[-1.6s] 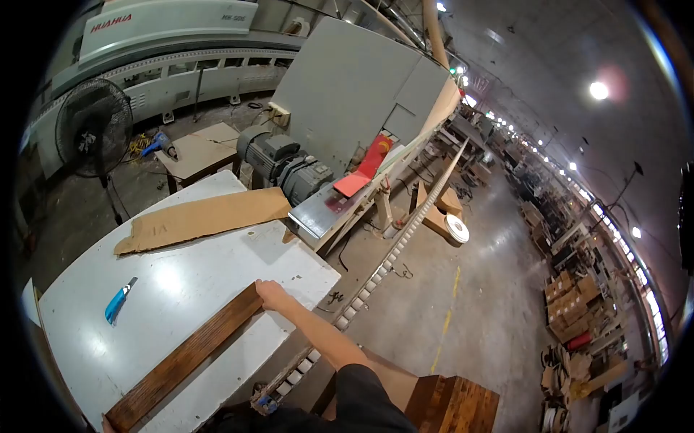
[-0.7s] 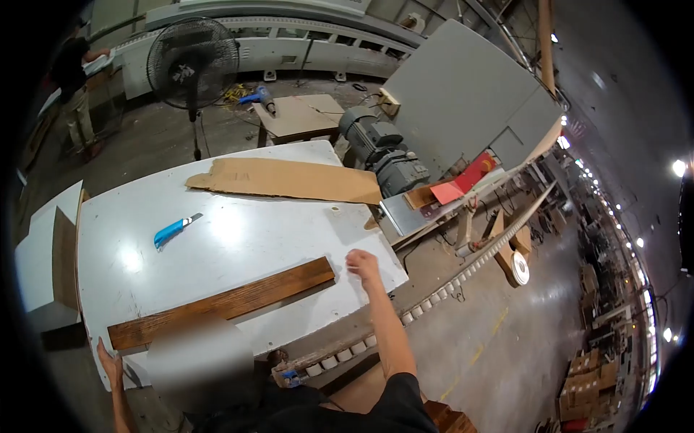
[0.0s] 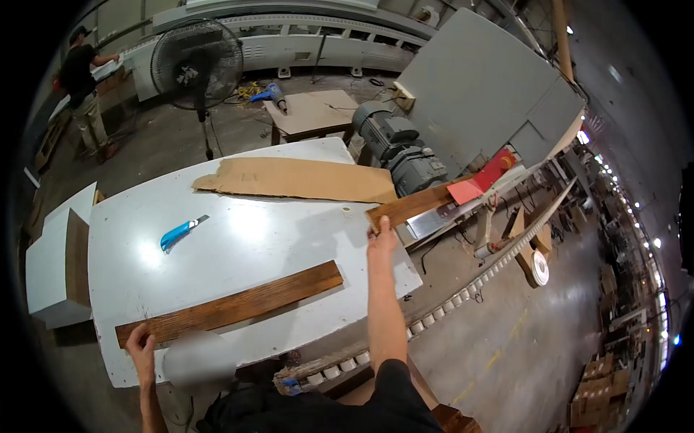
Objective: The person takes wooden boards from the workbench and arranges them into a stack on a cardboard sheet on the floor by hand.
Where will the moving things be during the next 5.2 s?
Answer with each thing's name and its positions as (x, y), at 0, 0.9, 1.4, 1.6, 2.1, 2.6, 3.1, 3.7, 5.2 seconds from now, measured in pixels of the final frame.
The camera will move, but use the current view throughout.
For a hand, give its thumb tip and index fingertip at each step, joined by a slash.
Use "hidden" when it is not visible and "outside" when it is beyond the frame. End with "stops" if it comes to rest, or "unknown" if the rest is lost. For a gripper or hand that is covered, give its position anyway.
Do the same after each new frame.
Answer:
brown wooden board: (436, 197) (321, 283) (245, 300) (206, 304) (218, 312) (215, 316) (217, 317) (220, 316) (208, 316)
left hand: (153, 337)/(147, 325) (195, 346)/(194, 330) (160, 373)/(153, 360) (123, 355)/(122, 346) (120, 338)/(118, 335) (129, 357)/(116, 330) (121, 343)/(119, 334) (118, 343)/(117, 338) (262, 267)/(264, 266)
right hand: (384, 216)/(384, 219) (373, 242)/(352, 239) (317, 242)/(301, 242) (301, 259)/(285, 259) (292, 306)/(298, 296) (330, 294)/(339, 264) (328, 291)/(337, 269) (329, 290)/(341, 263) (336, 244)/(341, 241)

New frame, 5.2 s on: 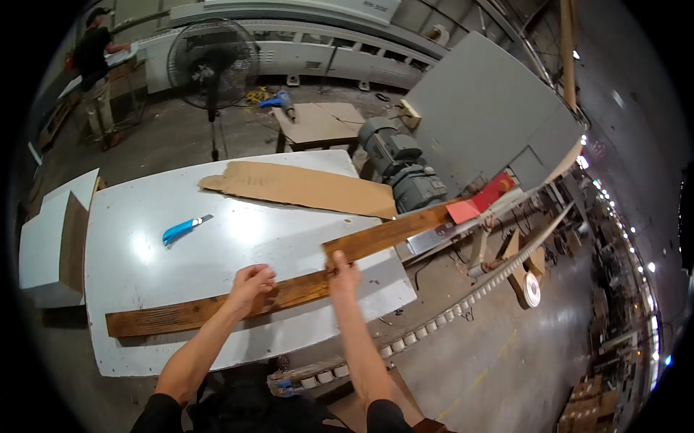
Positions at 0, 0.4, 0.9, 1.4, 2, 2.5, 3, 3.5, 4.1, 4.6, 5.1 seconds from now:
brown wooden board: (412, 225) (357, 256) (277, 295) (245, 296) (210, 311) (218, 308) (220, 307) (220, 307) (224, 306) (214, 309) (225, 306)
left hand: (266, 270)/(267, 269) (273, 293)/(276, 290) (144, 345)/(147, 337) (112, 336)/(105, 319) (91, 311)/(86, 305) (109, 315)/(109, 319) (114, 315)/(109, 315) (116, 316)/(110, 313) (114, 315)/(111, 316) (108, 319)/(102, 321) (107, 311)/(107, 308)
right hand: (338, 253)/(342, 251) (359, 261)/(354, 259) (368, 250)/(360, 251) (346, 261)/(334, 259) (279, 308)/(278, 314) (325, 278)/(332, 277) (329, 277)/(333, 278) (329, 276)/(335, 274) (329, 277)/(336, 277) (363, 265)/(357, 267) (404, 243)/(389, 244)

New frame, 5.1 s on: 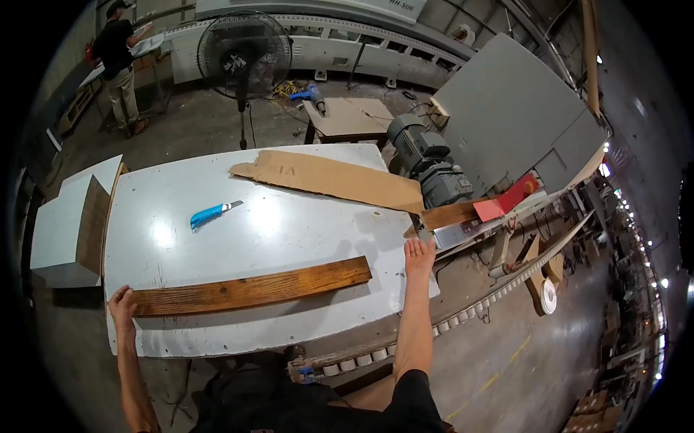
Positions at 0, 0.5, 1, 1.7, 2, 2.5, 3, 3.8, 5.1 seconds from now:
brown wooden board: (252, 291) (266, 293) (266, 293) hidden hidden hidden hidden hidden hidden
brown wooden board: (453, 214) (468, 223) (404, 243) (220, 284) (232, 293) (150, 274) (90, 295) (87, 260) outside
left hand: (129, 291)/(128, 288) (250, 268)/(250, 263) (288, 270)/(290, 267) (117, 303)/(109, 283) (120, 296)/(107, 278) (128, 298)/(123, 291) (90, 320)/(94, 319) (94, 310)/(79, 283) (103, 314)/(111, 238)
right hand: (434, 239)/(419, 239) (397, 233)/(397, 232) (360, 257)/(354, 257) (314, 280)/(307, 279) (304, 299)/(305, 305) (347, 255)/(347, 260) (258, 264)/(264, 267) (274, 256)/(266, 248) outside

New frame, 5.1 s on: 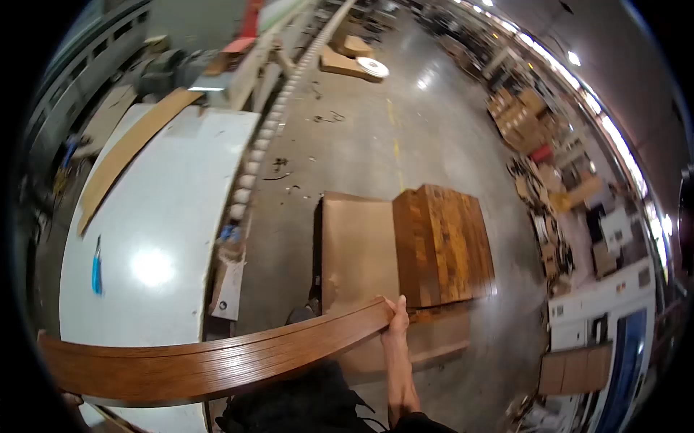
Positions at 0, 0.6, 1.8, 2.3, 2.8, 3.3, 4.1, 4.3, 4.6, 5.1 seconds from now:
brown wooden board: (222, 366) (408, 227) (428, 236) (429, 239) (428, 233) (431, 231) (424, 232) stops
brown wooden board: (219, 67) (219, 67) (219, 67) (219, 67) (219, 67) (219, 67) (219, 67) (219, 67) (219, 67) (190, 99)
left hand: (89, 377)/(52, 329) (396, 132)/(378, 114) (423, 187)/(416, 187) (425, 191)/(418, 190) (426, 193)/(420, 192) (427, 198)/(425, 201) (408, 209)/(404, 211) (395, 215)/(391, 218) (369, 212)/(367, 212) (164, 170)/(139, 152)
right hand: (403, 297)/(377, 296) (453, 309)/(435, 308) (441, 288)/(434, 295) (440, 287)/(435, 295) (441, 292)/(435, 300) (439, 282)/(435, 285) (412, 270)/(409, 271) (396, 266)/(396, 269) (367, 272)/(364, 275) (333, 240)/(332, 241)

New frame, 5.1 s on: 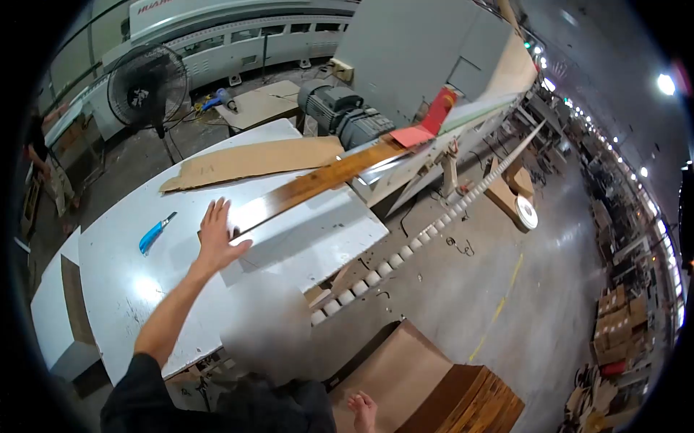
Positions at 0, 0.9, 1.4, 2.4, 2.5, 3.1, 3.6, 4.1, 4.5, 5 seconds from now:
brown wooden board: (323, 179) (418, 378) (433, 419) (463, 408) (460, 408) (466, 407) (459, 416) stops
brown wooden board: hidden (372, 170) (372, 170) (372, 170) (372, 170) (372, 170) (372, 170) (372, 170) (369, 160) (349, 184)
left hand: (247, 245)/(232, 208) (260, 382)/(278, 370) (447, 358)/(439, 352) (491, 374)/(491, 371) (490, 375)/(489, 372) (491, 377)/(490, 374) (453, 395)/(452, 393) (300, 304)/(297, 275) (281, 189)/(275, 155) (259, 259)/(253, 235)
right hand: (359, 395)/(359, 392) (456, 381)/(441, 374) outside (450, 425)/(444, 421) (448, 425)/(442, 420) (445, 427)/(439, 423) (424, 417)/(417, 414) (380, 429)/(373, 430) (374, 413)/(370, 411) (373, 383)/(373, 376)

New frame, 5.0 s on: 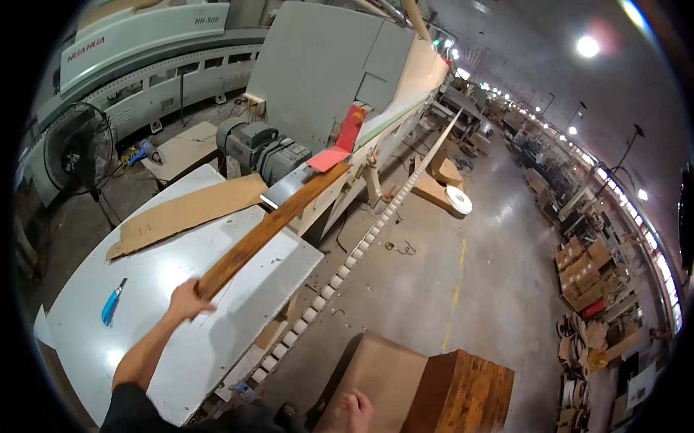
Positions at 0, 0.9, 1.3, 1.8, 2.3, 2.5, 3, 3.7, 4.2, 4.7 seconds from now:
brown wooden board: (276, 222) (367, 395) outside outside outside outside outside outside outside outside
left hand: (214, 309)/(202, 288) outside outside outside outside outside outside outside outside outside
right hand: (351, 395)/(349, 390) (396, 387)/(376, 376) outside outside outside outside outside outside outside outside

